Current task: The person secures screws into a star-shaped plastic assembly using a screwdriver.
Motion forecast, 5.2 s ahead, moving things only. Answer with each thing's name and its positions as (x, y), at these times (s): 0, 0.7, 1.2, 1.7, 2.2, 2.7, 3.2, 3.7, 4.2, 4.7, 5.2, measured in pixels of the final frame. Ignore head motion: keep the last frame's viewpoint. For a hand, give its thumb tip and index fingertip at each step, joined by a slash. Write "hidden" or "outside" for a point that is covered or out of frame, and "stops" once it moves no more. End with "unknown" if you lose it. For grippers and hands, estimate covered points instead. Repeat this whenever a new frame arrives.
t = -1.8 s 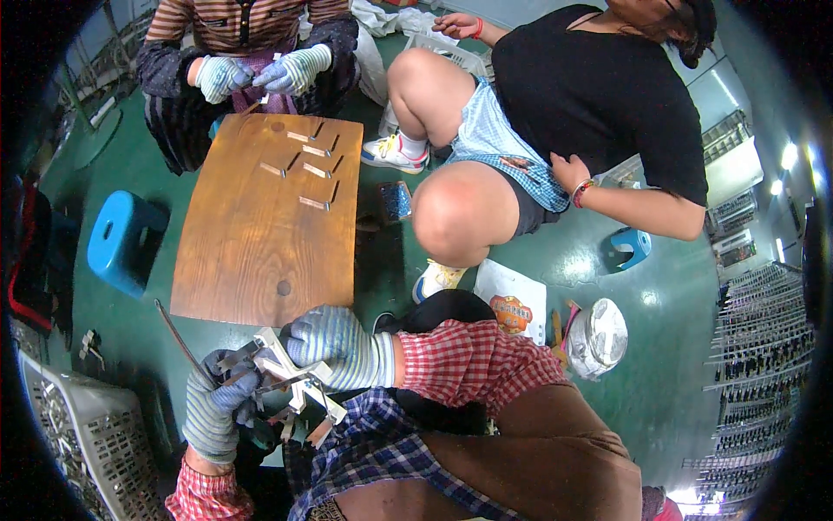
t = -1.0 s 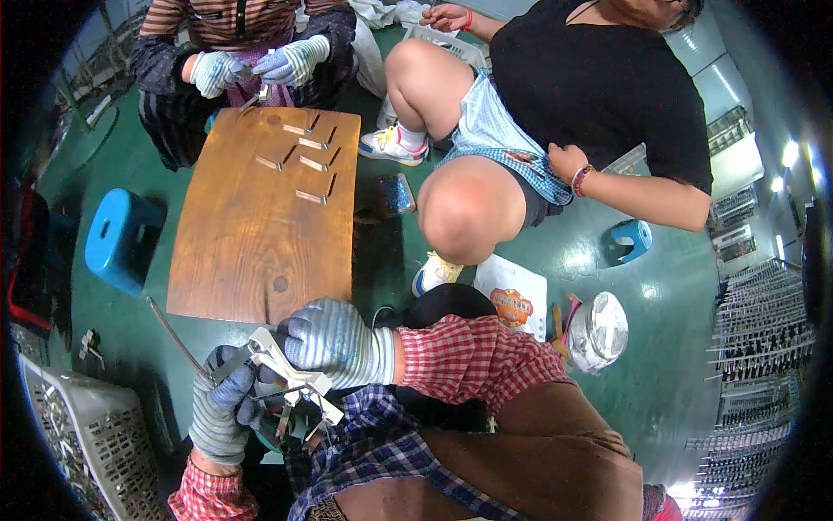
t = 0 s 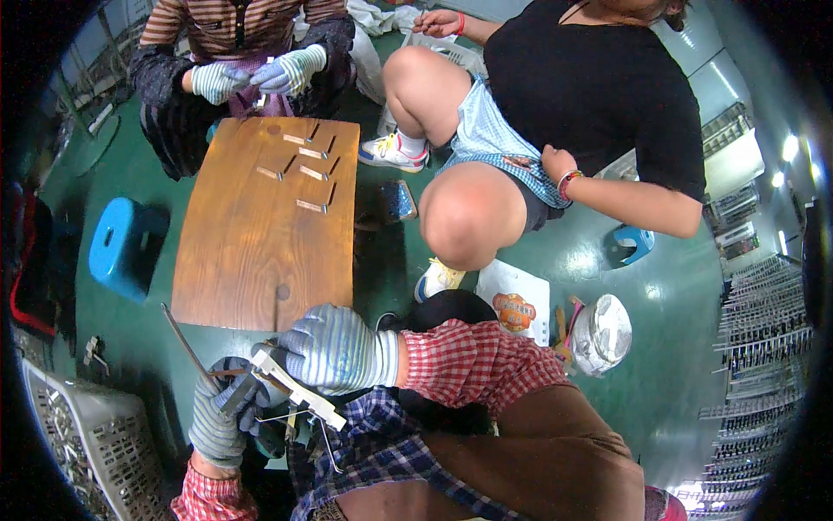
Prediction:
screwdriver with green handle: (219, 389) (219, 390) (226, 389) (221, 388) (223, 394) (233, 409) (223, 408) stops
left hand: (249, 375)/(250, 375) (248, 365)/(250, 373) (265, 385)/(260, 383) (259, 384)/(254, 383) (264, 390)/(260, 391) (274, 409)/(264, 407) (263, 406)/(253, 396) (266, 402)/(254, 402) (268, 404)/(250, 399) (268, 407)/(256, 391) (263, 405)/(258, 395)
right hand: (289, 375)/(279, 353) (279, 368)/(278, 350) (307, 383)/(300, 361) (300, 388)/(296, 367) (300, 389)/(295, 366) (301, 397)/(301, 394) (298, 392)/(297, 389) (298, 389)/(288, 390) (294, 397)/(292, 389) stops

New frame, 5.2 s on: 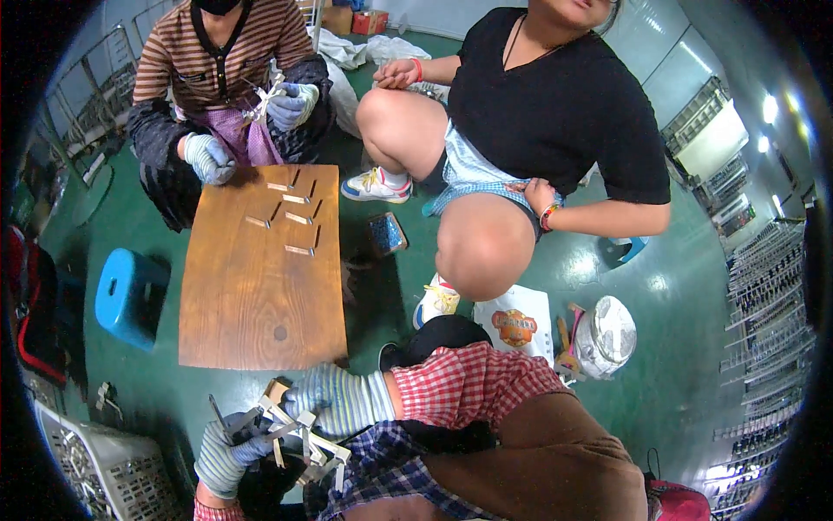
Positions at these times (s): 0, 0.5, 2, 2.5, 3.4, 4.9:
white star-shaped plastic assembly with metal strips: (299, 429) (301, 431) (323, 389) (335, 353) (320, 362) (309, 373)
screwdriver with green handle: (233, 445) (237, 454) (217, 432) (206, 436) (211, 421) (207, 432)
left hand: (270, 437)/(266, 429) (275, 444)/(268, 428) (215, 406)/(233, 390) (179, 412)/(201, 393) (208, 419)/(213, 393) (206, 429)/(213, 413)
right hand: (304, 427)/(301, 420) (303, 423)/(303, 419) (309, 403)/(285, 399) (324, 331)/(302, 346) (302, 347)/(274, 349) (297, 381)/(277, 372)

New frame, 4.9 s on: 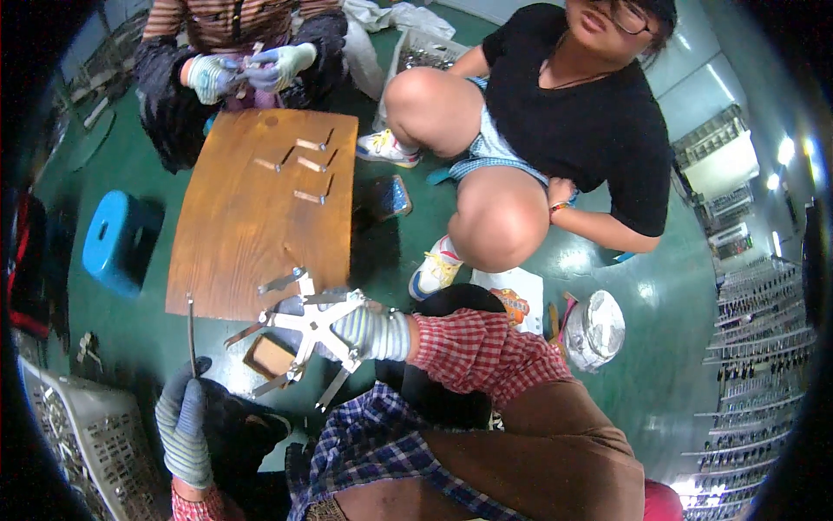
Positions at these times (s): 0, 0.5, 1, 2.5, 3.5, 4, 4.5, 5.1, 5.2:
white star-shaped plastic assembly with metal strips: (314, 326) (346, 320) (345, 324) (345, 342) (367, 312) (348, 328) (355, 311) (352, 316) (346, 322)
screwdriver with green handle: (195, 384) (215, 386) (220, 390) (236, 394) (230, 393) (211, 400) (229, 388) (272, 418) (274, 419)
left hand: (194, 380)/(203, 363) (210, 401)/(217, 364) (222, 400)/(227, 371) (242, 395)/(245, 377) (255, 391)/(251, 370) (243, 402)/(241, 367) (232, 390)/(244, 372) (266, 420)/(286, 389) (268, 421)/(284, 387)
right hand: (301, 333)/(279, 322) (339, 314)/(314, 308) (340, 333)/(318, 318) (340, 338)/(330, 329) (364, 311)/(346, 308) (349, 329)/(324, 317) (326, 298)/(311, 268) (312, 298)/(294, 272) (306, 304)/(286, 279)

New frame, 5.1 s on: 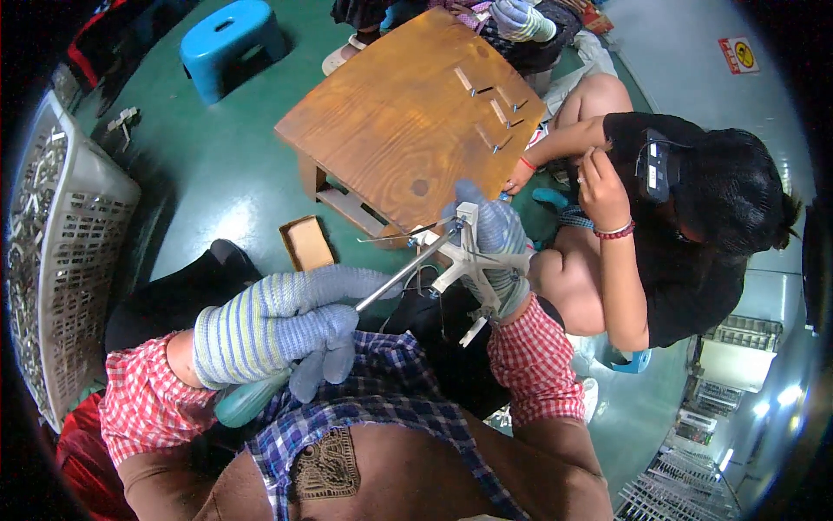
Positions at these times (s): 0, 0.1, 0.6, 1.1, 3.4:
white star-shaped plastic assembly with metal strips: (469, 263) (465, 265) (461, 263) (452, 270) (459, 244)
screwdriver with green handle: (345, 317) (343, 318) (341, 316) (327, 320) (255, 219)
left hand: (352, 316)/(373, 292) (343, 317)/(371, 289) (347, 312)/(374, 293) (335, 320)/(355, 296) (285, 234)/(292, 204)
right hand: (438, 221)/(444, 187) (433, 223)/(438, 188) (430, 231)/(441, 190) (433, 235)/(438, 194) (441, 244)/(424, 220)

